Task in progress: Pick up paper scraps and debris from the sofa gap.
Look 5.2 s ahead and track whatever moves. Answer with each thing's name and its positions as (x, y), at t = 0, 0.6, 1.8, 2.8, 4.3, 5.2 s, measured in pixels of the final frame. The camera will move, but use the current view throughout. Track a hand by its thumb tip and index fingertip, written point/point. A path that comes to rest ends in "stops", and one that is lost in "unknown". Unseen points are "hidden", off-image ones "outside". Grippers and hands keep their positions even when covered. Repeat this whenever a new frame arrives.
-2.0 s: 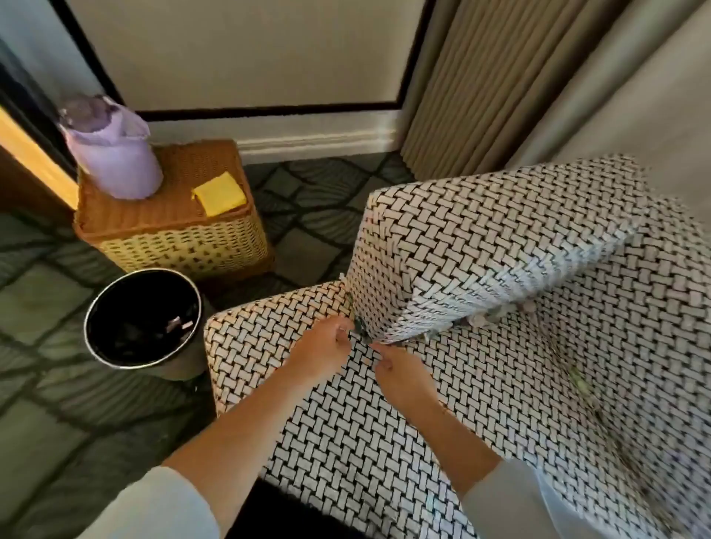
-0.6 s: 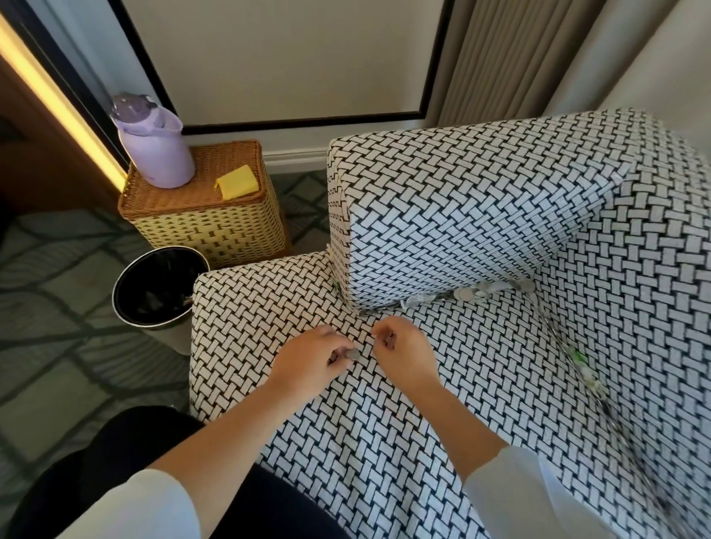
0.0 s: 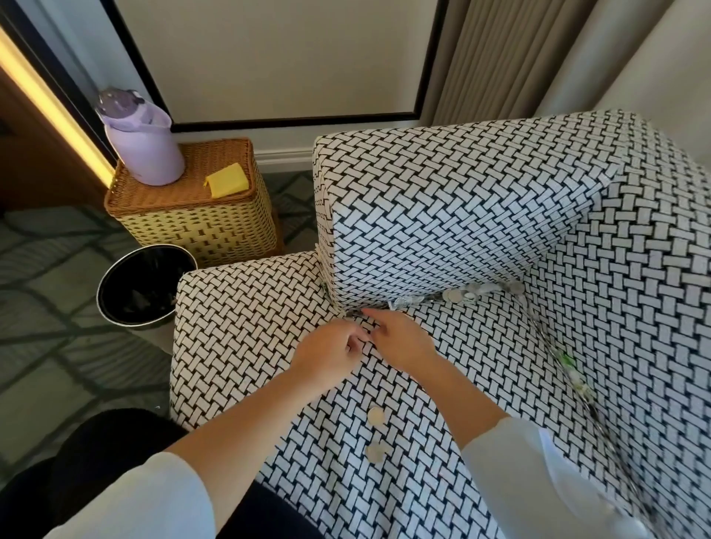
silver coin: hidden (354, 326) (365, 394) (365, 394) (365, 394) hidden
silver coin: hidden (372, 322) (371, 498) stops
silver coin: hidden hidden (396, 305) (395, 385) stops
left hand: (360, 343)/(369, 337) (346, 329)/(357, 313) (369, 332)/(379, 305) (370, 322)/(373, 304) (421, 327)/(431, 302) (454, 310)/(468, 293)
right hand: (377, 326)/(361, 303) (361, 325)/(364, 317) (399, 314)/(400, 305) (398, 332)/(388, 302) (456, 302)/(459, 290) (448, 306)/(453, 303)

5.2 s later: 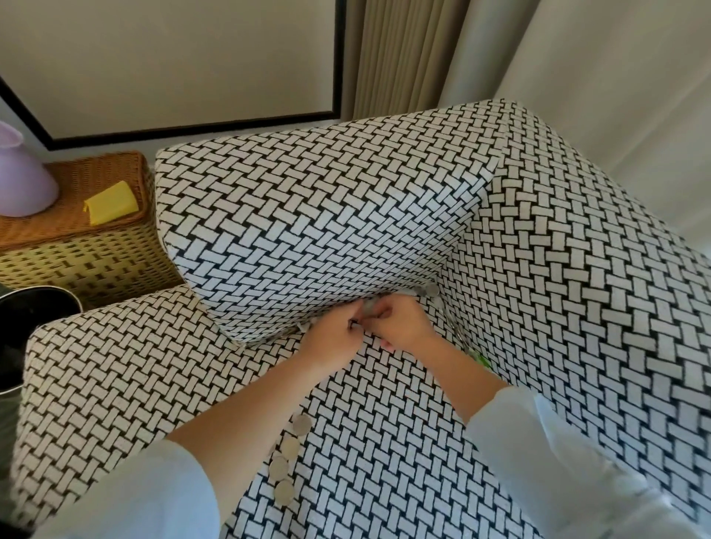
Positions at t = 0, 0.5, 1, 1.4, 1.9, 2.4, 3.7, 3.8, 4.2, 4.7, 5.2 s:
silver coin: hidden (373, 358) (361, 406) stops
silver coin: (370, 309) (386, 372) (387, 444) stops
silver coin: hidden hidden hidden hidden hidden (368, 336) (340, 456) stops
silver coin: hidden hidden hidden hidden hidden (386, 306) (359, 460) stops
silver coin: hidden hidden hidden hidden hidden hidden (373, 309) (374, 308) (370, 378) (369, 439) (369, 439)
left hand: (365, 326)/(379, 305) (374, 358)/(375, 351) (373, 329)/(385, 299) (379, 313)/(385, 293) (392, 320)/(391, 310) (366, 328)/(370, 336) (358, 345)/(349, 302) (356, 345)/(350, 306) (342, 348)/(354, 330) (328, 336)/(341, 322) (338, 334)/(350, 307)
right hand: (361, 321)/(363, 319) (388, 388)/(382, 383) (380, 300)/(391, 294) (388, 296)/(394, 298) (411, 298)/(399, 298) (394, 306)/(383, 305) (386, 310)/(380, 301) (385, 311)/(385, 303) (371, 359)/(380, 371) (348, 319)/(345, 323) (372, 302)/(367, 318)

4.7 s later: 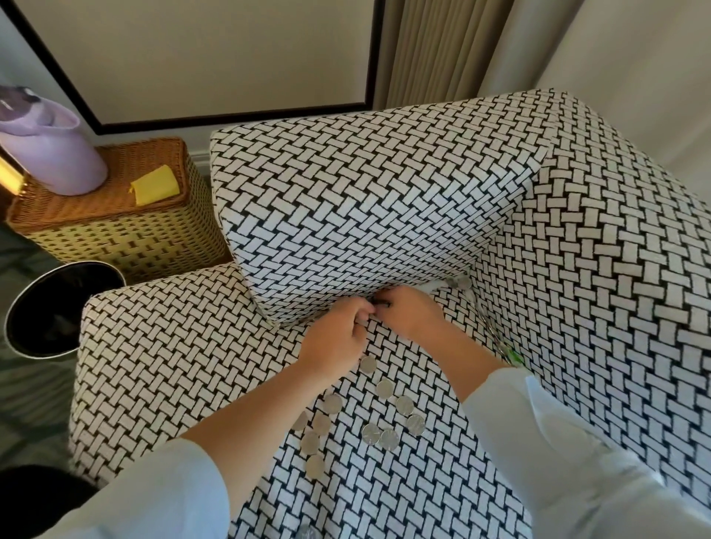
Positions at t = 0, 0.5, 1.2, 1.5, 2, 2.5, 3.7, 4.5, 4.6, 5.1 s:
silver coin: hidden (395, 301) (384, 366) (390, 404) (393, 423) (373, 427) stops
silver coin: hidden hidden hidden hidden hidden (463, 285) (453, 289) (462, 283) (461, 284) (439, 328)
left hand: (360, 320)/(372, 308) (369, 320)/(381, 294) (350, 376)/(378, 366) (346, 386)/(379, 375) (359, 379)/(369, 373) (421, 328)/(439, 302) (415, 326)/(426, 346) (416, 310)/(438, 305) (416, 310)/(437, 304) (419, 299)/(437, 298)
right hand: (379, 306)/(375, 310) (404, 291)/(398, 307) (387, 353)/(381, 370) (397, 397)/(386, 397) (414, 410)/(400, 398) (459, 327)/(465, 303) (448, 292)/(445, 277) (461, 292)/(462, 271) (461, 290)/(461, 272) (443, 318)/(435, 329)

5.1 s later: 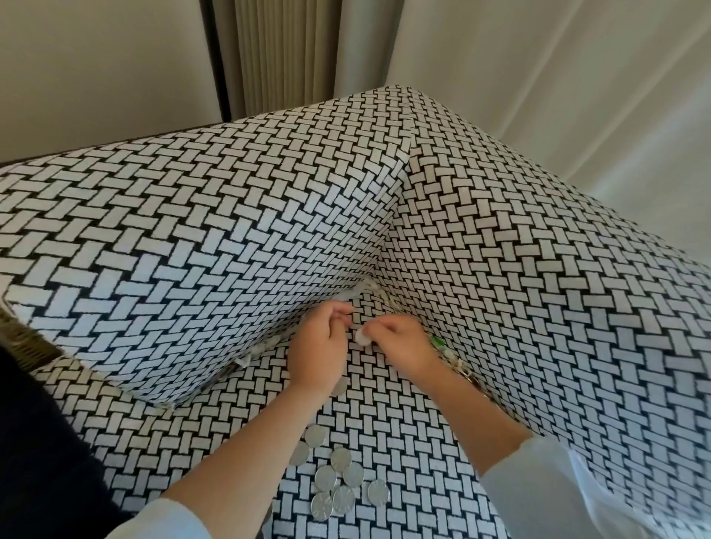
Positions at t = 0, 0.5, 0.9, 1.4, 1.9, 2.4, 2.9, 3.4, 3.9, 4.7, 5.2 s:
silver coin: (363, 336) (372, 397) (372, 397) (372, 397) (372, 397) (372, 397) (372, 397) (372, 397) (372, 397) hidden hidden
left hand: (334, 316)/(352, 309) (377, 331)/(394, 314) (384, 321)/(405, 299) (380, 338)/(410, 311) (364, 377)/(400, 340) (365, 383)/(385, 401) (394, 360)/(418, 326) (395, 360)/(420, 335) (369, 368)/(398, 370) (380, 427)/(417, 418) (448, 405)/(473, 389)
right hand: (363, 327)/(359, 341) (393, 348)/(412, 309) (385, 339)/(402, 312) (399, 357)/(395, 332) (399, 404)/(377, 388) (426, 381)/(431, 345) (420, 369)/(432, 335) (418, 370)/(431, 337) (419, 390)/(403, 360) (443, 412)/(425, 395) (478, 420)/(492, 388)

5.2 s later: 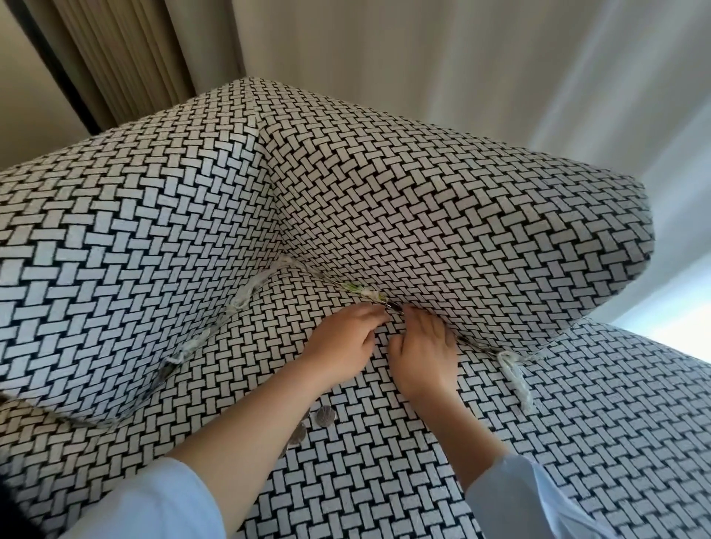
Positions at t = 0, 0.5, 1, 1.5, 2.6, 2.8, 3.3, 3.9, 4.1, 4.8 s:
left hand: (372, 328)/(390, 308) (373, 316)/(391, 288) (380, 314)/(390, 294) (369, 340)/(386, 312) (390, 330)/(401, 297) (390, 331)/(400, 299) (383, 351)/(399, 342) (384, 320)/(385, 304) (384, 319)/(375, 296) (388, 317)/(391, 304)
right hand: (400, 331)/(409, 304) (396, 326)/(401, 308) (397, 326)/(394, 311) (398, 335)/(386, 318) (411, 340)/(408, 313) (410, 341)/(407, 314) (416, 344)/(411, 333) (419, 346)/(408, 345) (415, 346)/(408, 344) (421, 345)/(410, 343)

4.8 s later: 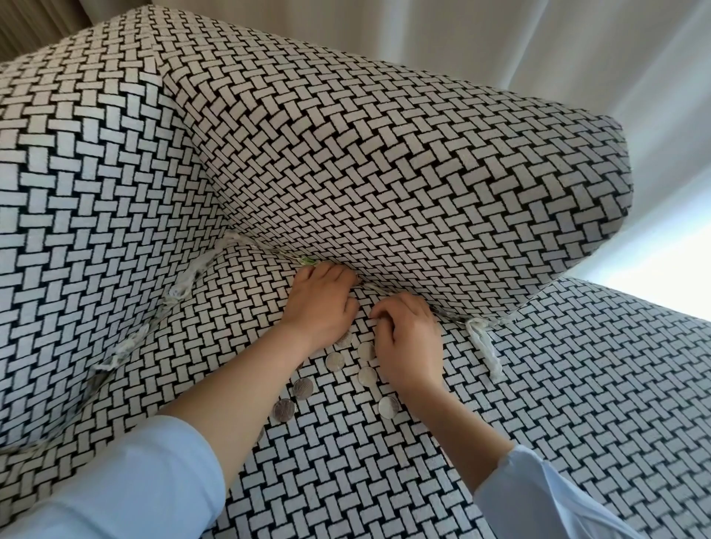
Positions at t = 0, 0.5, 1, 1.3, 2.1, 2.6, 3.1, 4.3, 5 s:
left hand: (351, 293)/(354, 277) (354, 301)/(369, 278) (339, 361)/(359, 371) (363, 346)/(382, 364) (424, 336)/(429, 296) (428, 323)/(426, 295) (433, 330)/(434, 305) (400, 374)/(423, 399) (409, 344)/(433, 356)
right hand: (387, 321)/(375, 319) (392, 320)/(377, 318) (390, 336)/(369, 343) (415, 350)/(397, 359) (465, 345)/(461, 318) (473, 343)/(457, 342) (466, 345)/(460, 344) (458, 375)/(438, 387) (467, 339)/(455, 340)

